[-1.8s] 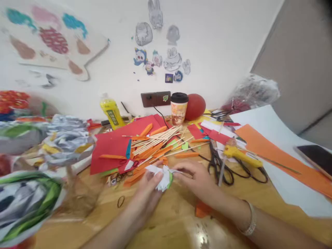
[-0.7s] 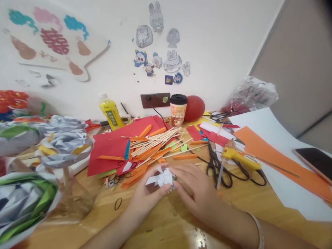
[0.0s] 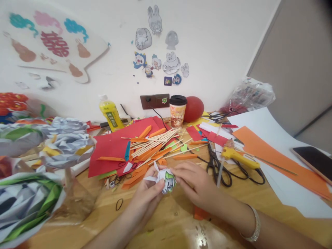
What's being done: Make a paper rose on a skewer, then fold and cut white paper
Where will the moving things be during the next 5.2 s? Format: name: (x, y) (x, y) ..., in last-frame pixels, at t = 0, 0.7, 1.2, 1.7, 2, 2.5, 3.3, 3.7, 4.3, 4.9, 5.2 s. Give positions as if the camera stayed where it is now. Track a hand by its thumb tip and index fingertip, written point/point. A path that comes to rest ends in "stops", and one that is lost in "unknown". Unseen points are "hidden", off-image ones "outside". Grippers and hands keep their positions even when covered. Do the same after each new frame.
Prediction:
white and green paper rose: (167, 181) (166, 179) (170, 188) (171, 193) (173, 199) (174, 199) (170, 182) (172, 187) (166, 181) (168, 182) (171, 190)
left hand: (165, 180)/(165, 169) (166, 180)/(163, 170) (169, 182)/(166, 180) (171, 183)/(170, 181) (173, 185)/(171, 184) (173, 187)/(171, 191) (168, 177)/(173, 182) (174, 180)/(174, 189) (163, 173)/(166, 169) (165, 174)/(170, 169) (172, 183)/(168, 182)
right hand: (178, 178)/(167, 173) (172, 188)/(169, 175) (176, 179)/(170, 169) (172, 182)/(174, 182) (172, 186)/(174, 182) (174, 186)/(176, 188) (175, 173)/(173, 172) (177, 175)/(174, 179) (176, 185)/(170, 178) (176, 184)/(171, 177) (174, 184)/(168, 180)

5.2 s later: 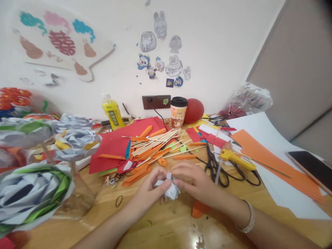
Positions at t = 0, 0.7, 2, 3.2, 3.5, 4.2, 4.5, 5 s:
white and green paper rose: (171, 187) (173, 194) (173, 201) (168, 186) (160, 175) (162, 185) (167, 192) (170, 194)
left hand: (172, 181)/(168, 180) (174, 183)/(174, 186) (172, 190)/(172, 189) (169, 176)/(173, 183) (159, 166)/(166, 167) (165, 175)/(171, 172) (164, 177)/(174, 178) (171, 183)/(174, 182)
right hand: (173, 182)/(169, 178) (171, 184)/(170, 179) (174, 188)/(172, 187) (175, 179)/(169, 179) (173, 189)/(164, 188) (162, 210)/(164, 170) (171, 185)/(162, 176) (171, 184)/(172, 184)

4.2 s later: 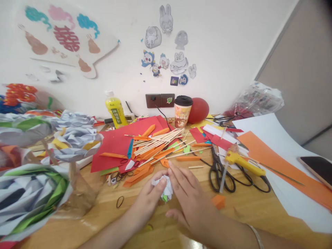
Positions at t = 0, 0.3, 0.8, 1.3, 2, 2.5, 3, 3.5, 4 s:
white and green paper rose: (164, 187) (170, 196) (173, 198) (177, 203) (172, 193) (175, 192) (171, 198) (175, 199) (175, 202)
left hand: (168, 178)/(175, 174) (167, 180)/(178, 180) (175, 186)/(178, 186) (177, 189)/(175, 190) (181, 189)/(179, 192) (178, 185)/(179, 190) (183, 193)/(179, 196) (178, 184)/(176, 188) (178, 190)/(175, 191)
right hand: (164, 215)/(167, 172) (175, 190)/(165, 178) (174, 187)/(175, 187) (176, 190)/(177, 187) (176, 185)/(174, 186) (177, 180)/(177, 182) (175, 187)/(175, 189) (175, 185)/(177, 184) (174, 191)/(176, 186)

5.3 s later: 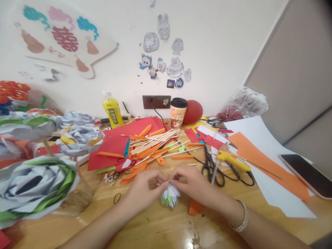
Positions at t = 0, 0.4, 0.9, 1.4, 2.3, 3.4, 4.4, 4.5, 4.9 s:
white and green paper rose: (170, 194) (167, 179) (165, 179) (163, 175) (164, 183) (167, 183) (169, 192) (168, 195) (171, 201)
left hand: (168, 182)/(167, 185) (169, 176)/(172, 177) (170, 175)/(171, 176) (164, 171)/(166, 167) (167, 181)/(170, 176) (166, 175)/(173, 175) (171, 183)/(171, 182) (170, 183)/(169, 182) (170, 188)/(167, 187)
right hand: (171, 182)/(171, 184) (173, 171)/(170, 172) (174, 175)/(170, 178) (171, 181)/(164, 166) (167, 190)/(163, 164) (171, 178)/(168, 175) (169, 183)/(170, 182) (169, 183)/(171, 184) (167, 191)/(169, 187)

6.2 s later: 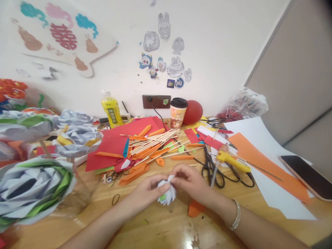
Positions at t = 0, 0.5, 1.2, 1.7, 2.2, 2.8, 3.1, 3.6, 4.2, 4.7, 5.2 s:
white and green paper rose: (167, 192) (171, 198) (172, 197) (172, 198) (164, 187) (165, 191) (169, 193) (169, 198) (170, 186) (169, 187) (159, 176)
left hand: (172, 183)/(173, 188) (172, 187)/(166, 187) (170, 186)/(169, 189) (167, 186)/(166, 192) (172, 184)/(174, 183) (173, 185)/(175, 186) (171, 181)/(171, 186) (170, 185)/(169, 190) (167, 180)/(171, 178) (171, 179)/(174, 189) (161, 175)/(163, 165)
right hand: (170, 180)/(172, 180) (168, 186)/(169, 182) (169, 185)/(174, 187) (170, 185)/(172, 190) (171, 179)/(168, 180) (174, 182)/(165, 181) (170, 180)/(169, 180) (169, 186)/(170, 187) (172, 175)/(171, 176) (172, 179)/(166, 178) (170, 181)/(163, 171)

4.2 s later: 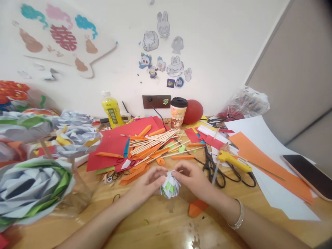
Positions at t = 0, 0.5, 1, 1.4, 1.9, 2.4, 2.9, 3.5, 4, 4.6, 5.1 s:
white and green paper rose: (170, 185) (169, 186) (159, 176) (164, 180) (166, 182) (165, 192) (166, 195) (160, 185) (165, 180) (156, 186) (153, 187)
left hand: (167, 180)/(171, 177) (170, 178)/(174, 188) (161, 175)/(163, 165) (167, 184)/(168, 169) (169, 191)/(164, 165) (176, 203)/(171, 176) (172, 203)/(169, 180) (161, 190)/(162, 170) (170, 197)/(163, 162) (162, 191)/(164, 182) (160, 189)/(162, 185)
right hand: (171, 175)/(171, 176) (172, 179)/(166, 178) (170, 181)/(163, 171) (168, 185)/(161, 168) (178, 189)/(161, 171) (179, 193)/(159, 176) (182, 197)/(158, 181) (174, 185)/(162, 173) (172, 187)/(162, 169) (164, 189)/(166, 189) (178, 166)/(179, 170)

